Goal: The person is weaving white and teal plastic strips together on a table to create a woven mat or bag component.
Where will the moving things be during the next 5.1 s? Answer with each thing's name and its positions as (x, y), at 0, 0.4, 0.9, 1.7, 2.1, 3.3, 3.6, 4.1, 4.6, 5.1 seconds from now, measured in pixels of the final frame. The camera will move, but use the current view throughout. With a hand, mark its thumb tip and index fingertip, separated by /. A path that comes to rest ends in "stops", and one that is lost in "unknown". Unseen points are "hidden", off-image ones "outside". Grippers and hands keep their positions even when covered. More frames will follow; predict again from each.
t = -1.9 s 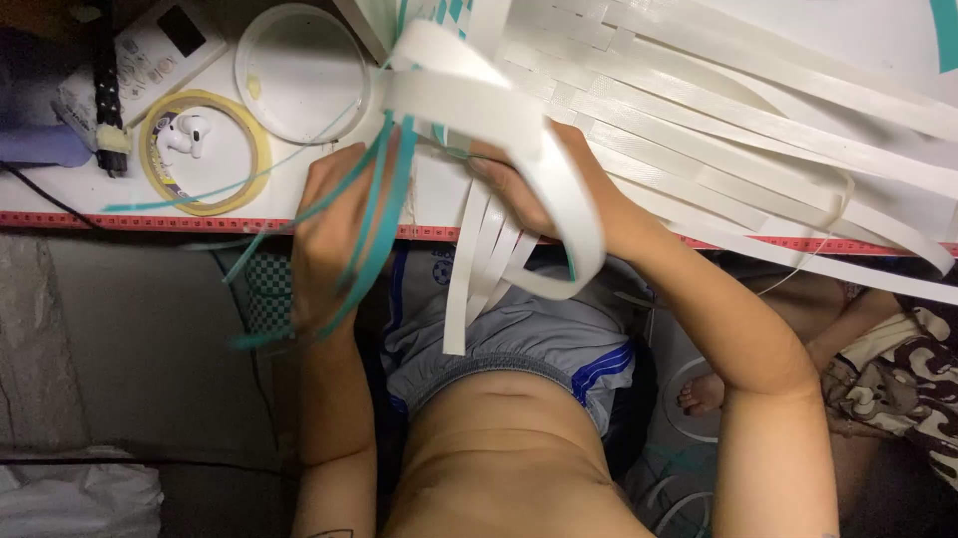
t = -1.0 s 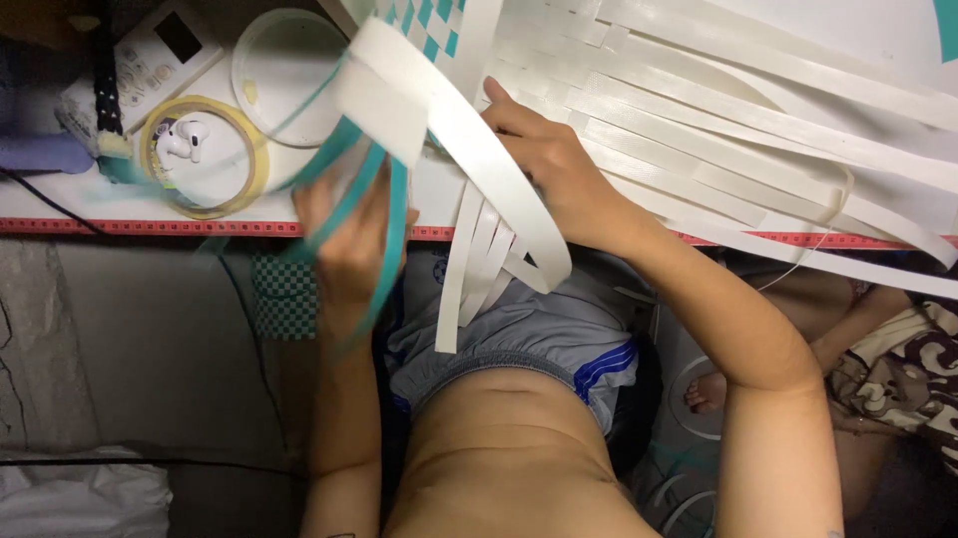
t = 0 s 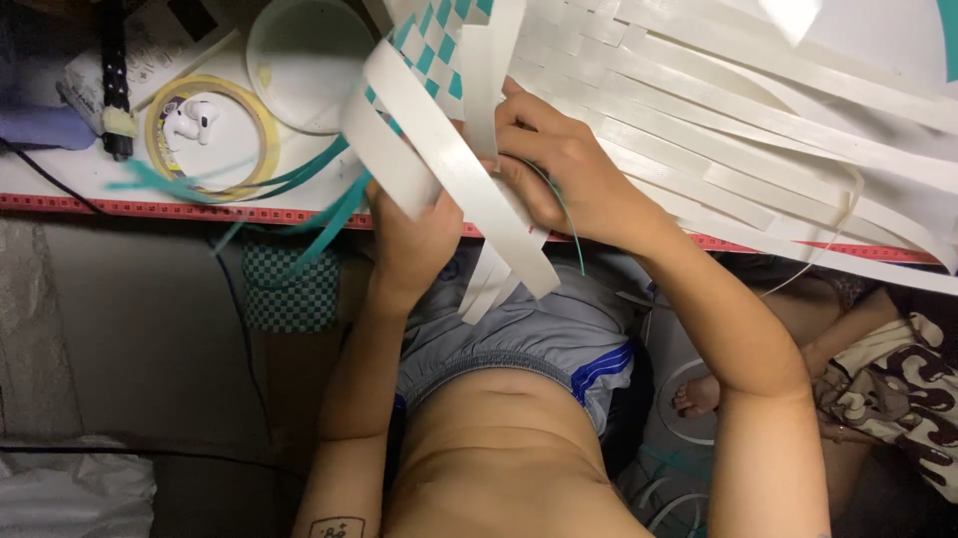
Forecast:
white and teal woven strip mat: (536, 57) (526, 59) (519, 58) (517, 58) (527, 65) (568, 82) stops
left hand: (472, 161)/(460, 128) (479, 151)/(456, 167) (467, 158)/(457, 143) (472, 139)/(462, 142) (464, 131)/(450, 147) (465, 118)/(463, 97) (467, 116)/(466, 106) (460, 119)/(454, 127) (466, 120)/(460, 132) (465, 117)/(456, 125)
right hand: (491, 154)/(494, 169) (491, 158)/(478, 158) (483, 162)/(467, 146) (516, 156)/(488, 151) (537, 184)/(500, 154) (613, 208)/(582, 177) (638, 212)/(606, 190) (757, 196)/(701, 181) (575, 197)/(598, 204) (622, 204)/(613, 196)

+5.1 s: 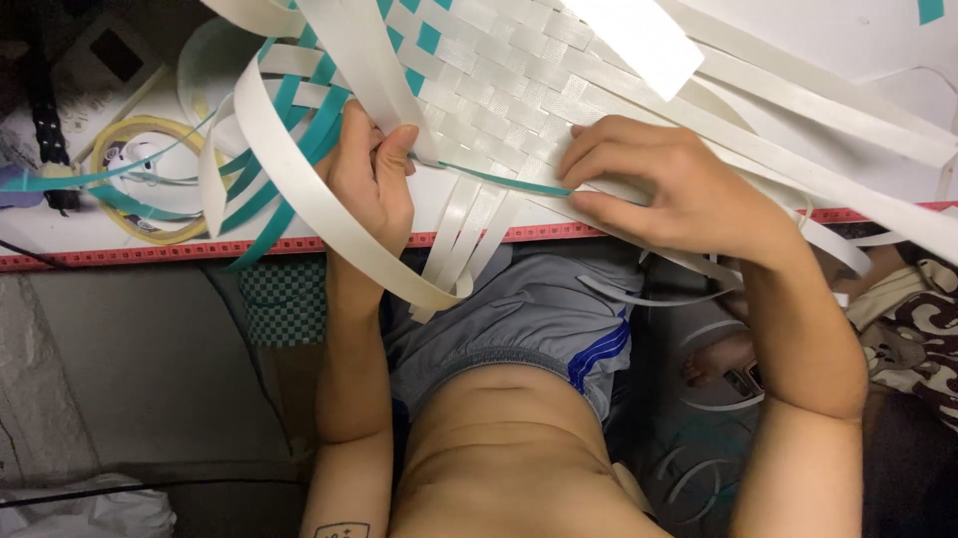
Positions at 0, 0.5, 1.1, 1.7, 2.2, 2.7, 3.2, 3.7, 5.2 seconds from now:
white and teal woven strip mat: (501, 78) (505, 71) (495, 60) (479, 52) (464, 56) (466, 60) (482, 59) (475, 64) (487, 60)
left hand: (401, 128)/(396, 135) (403, 126)/(392, 146) (405, 140)/(396, 171) (305, 186)/(300, 183) (341, 251)/(330, 213) (410, 151)/(408, 116) (366, 155)/(382, 156) (342, 253)/(345, 212) (351, 122)/(343, 97)
right hand: (573, 200)/(565, 192) (523, 185)/(504, 140) (421, 168)/(454, 184) (409, 163)/(420, 179) (420, 159)/(462, 182) (419, 159)/(423, 186) (414, 164)/(403, 170) (415, 161)/(455, 192) (450, 145)/(481, 178)

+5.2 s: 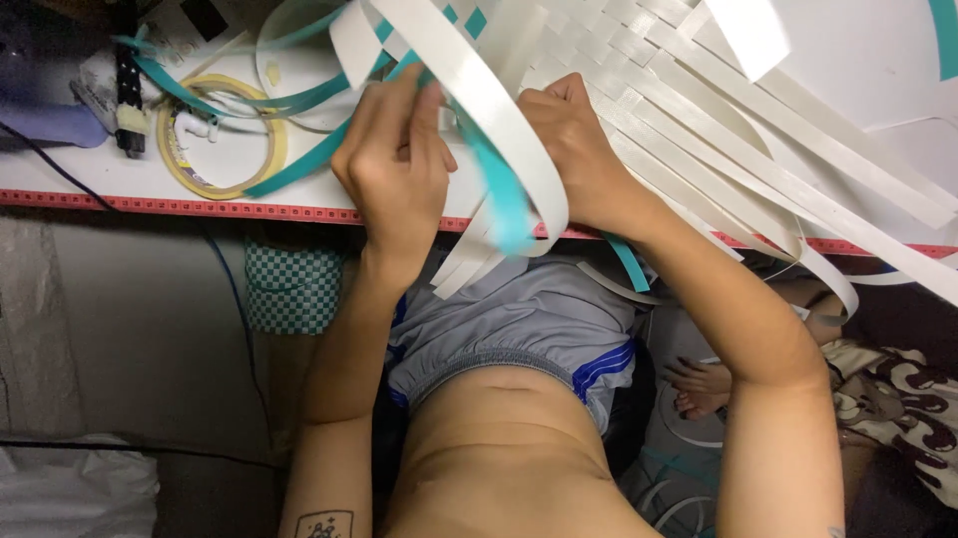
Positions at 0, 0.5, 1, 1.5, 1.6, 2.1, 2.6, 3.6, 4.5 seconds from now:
white and teal woven strip mat: (561, 52) (568, 52) (565, 52) (560, 47) (559, 50) (558, 50) (562, 48) (592, 35) (585, 37)
left hand: (434, 91)/(427, 69) (430, 87)/(429, 47) (456, 138)/(463, 111) (430, 113)/(413, 100) (460, 133)/(464, 126) (488, 128)/(469, 130) (464, 103)/(475, 108) (476, 139)/(475, 114) (443, 110)/(457, 98)
right hand: (509, 130)/(533, 164) (490, 143)/(453, 133) (503, 141)/(513, 172) (490, 140)/(467, 130) (488, 136)/(448, 124) (474, 151)/(503, 157) (515, 126)/(497, 122) (506, 224)/(498, 155) (502, 136)/(502, 149)

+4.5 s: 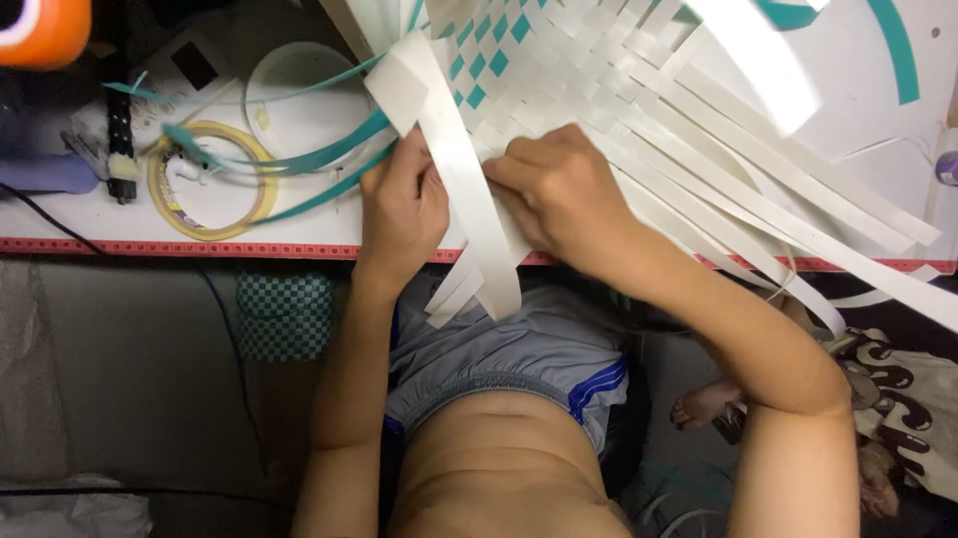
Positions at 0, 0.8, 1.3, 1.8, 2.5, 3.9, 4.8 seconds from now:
left hand: (429, 153)/(443, 141) (437, 153)/(442, 192) (434, 169)/(437, 214) (444, 171)/(428, 149) (457, 180)/(440, 171) (447, 163)/(436, 188) (363, 197)/(340, 159)
right hand: (487, 174)/(487, 186) (492, 182)/(492, 200) (490, 200)/(508, 201) (492, 197)/(465, 193) (494, 194)/(455, 176) (458, 192)/(481, 201) (454, 185)/(485, 205)

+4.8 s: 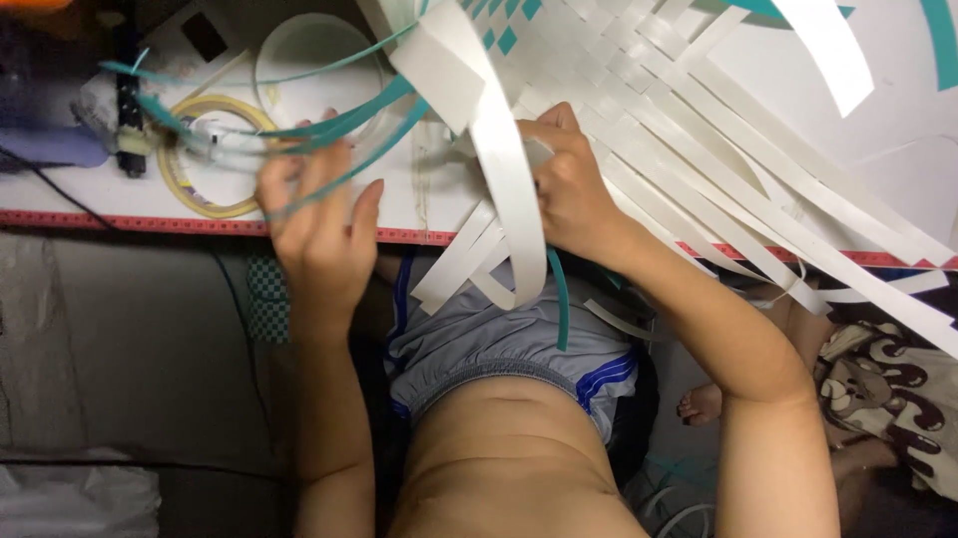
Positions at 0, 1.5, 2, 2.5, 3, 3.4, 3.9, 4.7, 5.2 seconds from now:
left hand: (374, 178)/(352, 139) (454, 135)/(454, 112) (447, 142)/(457, 102) (440, 128)/(457, 115) (411, 127)/(460, 121) (445, 144)/(478, 156) (473, 118)/(447, 148) (419, 157)/(495, 151) (455, 147)/(479, 173)
right hand: (469, 167)/(500, 189) (479, 163)/(482, 175) (479, 168)/(504, 187) (477, 166)/(495, 181) (492, 160)/(477, 164) (481, 167)/(489, 202) (486, 168)/(512, 188) (498, 164)/(476, 169) (457, 164)/(489, 179)

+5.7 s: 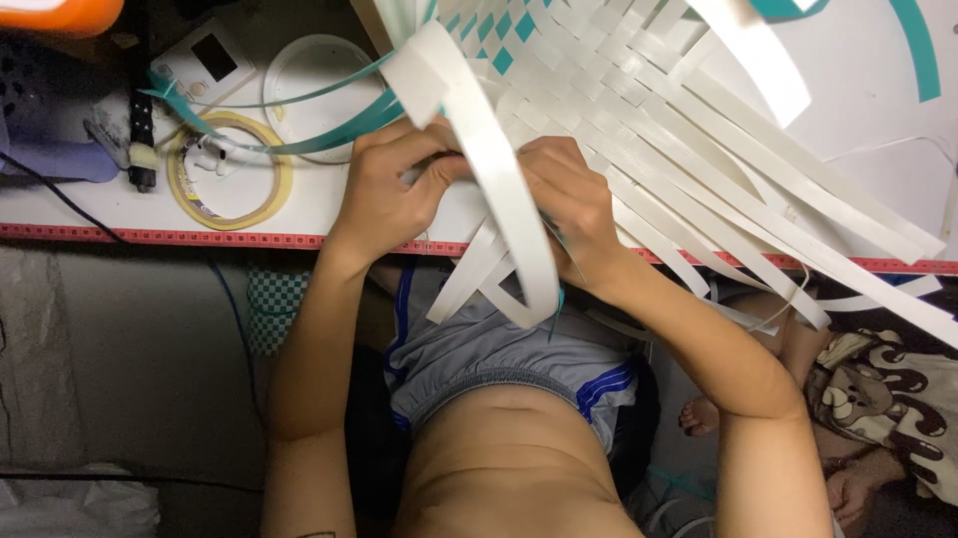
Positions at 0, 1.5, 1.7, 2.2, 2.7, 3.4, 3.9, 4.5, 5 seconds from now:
left hand: (477, 150)/(475, 164) (464, 139)/(479, 156) (471, 136)/(484, 150) (453, 127)/(467, 155) (453, 131)/(459, 171) (489, 132)/(477, 149) (434, 177)/(423, 143) (300, 246)/(237, 207) (291, 237)/(284, 227)
right hand: (509, 198)/(487, 174) (506, 187)/(544, 204) (526, 190)/(552, 219) (516, 193)/(505, 158) (464, 166)/(487, 177) (461, 151)/(471, 168) (469, 160)/(477, 160) (461, 154)/(452, 153) (474, 155)/(468, 145)

